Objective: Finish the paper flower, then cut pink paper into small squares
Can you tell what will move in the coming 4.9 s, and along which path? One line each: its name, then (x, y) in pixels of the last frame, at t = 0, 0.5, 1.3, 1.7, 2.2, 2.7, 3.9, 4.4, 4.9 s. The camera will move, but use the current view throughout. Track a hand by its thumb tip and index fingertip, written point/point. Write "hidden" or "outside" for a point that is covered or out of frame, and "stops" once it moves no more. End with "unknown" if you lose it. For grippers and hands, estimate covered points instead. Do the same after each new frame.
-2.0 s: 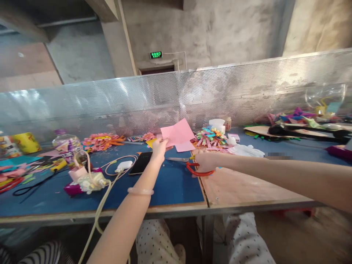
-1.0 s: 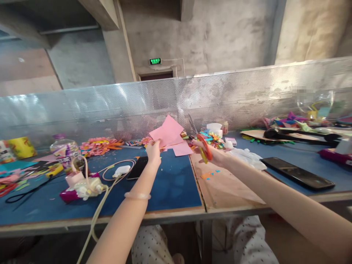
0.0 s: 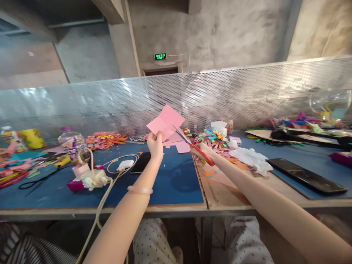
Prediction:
pink paper sheet: (166, 122) (169, 123) (172, 123) (171, 123) (171, 123) (172, 123) (173, 124) stops

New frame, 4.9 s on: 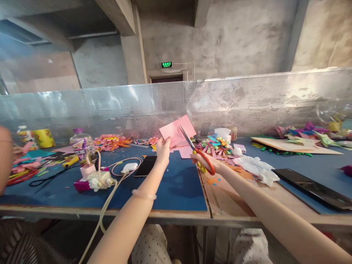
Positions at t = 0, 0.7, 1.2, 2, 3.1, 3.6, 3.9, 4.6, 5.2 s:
red-handled scissors: (197, 152) (198, 154) (200, 154) (202, 150) (202, 151) (202, 151) (202, 151) (203, 155) (193, 167)
pink paper sheet: (178, 132) (169, 132) (171, 132) (189, 136) (189, 136) (189, 136) (188, 136) (181, 140) (170, 138)
small pink paper rectangle: hidden hidden hidden hidden hidden hidden hidden (198, 142) (172, 182)
left hand: (171, 137)/(171, 135) (166, 137)/(164, 137) (168, 137)/(166, 137) (181, 141)/(181, 139) (183, 142)/(183, 138) (183, 142)/(184, 138) (183, 142)/(184, 138) (180, 143)/(180, 140) (173, 142)/(171, 141)
right hand: (192, 155)/(194, 162) (191, 156)/(196, 163) (194, 154)/(198, 163) (195, 151)/(197, 159) (198, 152)/(199, 160) (197, 153)/(200, 161) (198, 153)/(200, 161) (197, 153)/(203, 162) (193, 168)/(201, 169)

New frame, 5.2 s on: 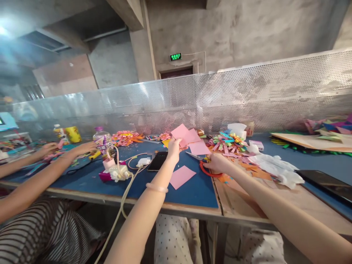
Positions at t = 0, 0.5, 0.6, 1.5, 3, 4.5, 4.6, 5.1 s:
red-handled scissors: (203, 164) (210, 168) stops
pink paper sheet: (180, 134) (192, 141) (193, 141) (202, 148) (203, 150) (203, 149) stops
left hand: (183, 138)/(182, 137) (191, 144)/(191, 141) (192, 145)/(192, 143) (200, 150)/(202, 144) (201, 151)/(204, 147) (200, 148)/(199, 145) stops
right hand: (204, 163)/(211, 165) (203, 153)/(205, 142) (203, 152)/(201, 138) (206, 150)/(207, 142) (208, 150)/(207, 147) (201, 153)/(202, 154) (200, 154)/(200, 154) (199, 155)/(199, 155)

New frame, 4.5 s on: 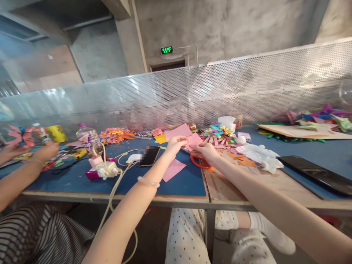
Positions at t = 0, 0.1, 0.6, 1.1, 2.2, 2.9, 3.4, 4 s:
left hand: (189, 141)/(189, 139) (189, 140)/(188, 138) (189, 140)/(188, 138) (189, 142)/(189, 140) (190, 147)/(190, 146) (191, 146)/(193, 143) (193, 146)/(193, 144) (190, 145)/(190, 142)
right hand: (190, 146)/(192, 148) (189, 147)/(190, 148) (189, 148)/(189, 149) (193, 142)/(195, 146) (197, 140)/(196, 145) (191, 149)/(191, 143) (190, 149)/(194, 137) (197, 146)/(197, 137)

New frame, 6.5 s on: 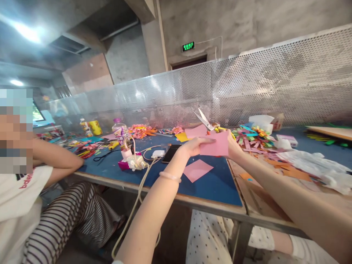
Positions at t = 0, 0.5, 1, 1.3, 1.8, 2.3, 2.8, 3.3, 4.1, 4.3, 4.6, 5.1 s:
red-handled scissors: hidden (230, 134) (226, 141) (224, 145) (223, 144) stops
pink paper sheet: (215, 144) (195, 131) (182, 126) (185, 125) (193, 125) (195, 126) stops
left hand: (214, 140)/(218, 139) (194, 132)/(193, 130) (186, 131)/(185, 130) (188, 129)/(190, 129) (196, 130)/(197, 129) (197, 130)/(194, 129) stops

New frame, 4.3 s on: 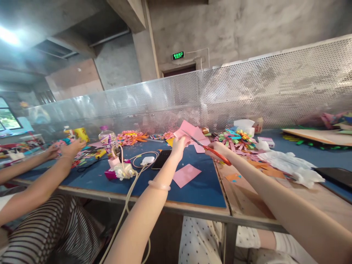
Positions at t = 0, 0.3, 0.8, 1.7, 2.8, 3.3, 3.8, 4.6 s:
red-handled scissors: (208, 148) (208, 148) (207, 149) (206, 151) (203, 157) stops
pink paper sheet: (185, 131) (185, 132) (185, 132) (185, 133) (188, 145) stops
left hand: (187, 136)/(184, 136) (187, 137)/(184, 135) (188, 136)/(185, 134) (185, 135)/(185, 132) (196, 150)/(194, 153) (196, 150)/(193, 154) (192, 144)/(191, 151) (187, 146)/(188, 145)
right hand: (206, 152)/(208, 156) (206, 152)/(208, 156) (206, 152)/(208, 157) (199, 153)/(207, 157) (199, 154)/(208, 155) stops

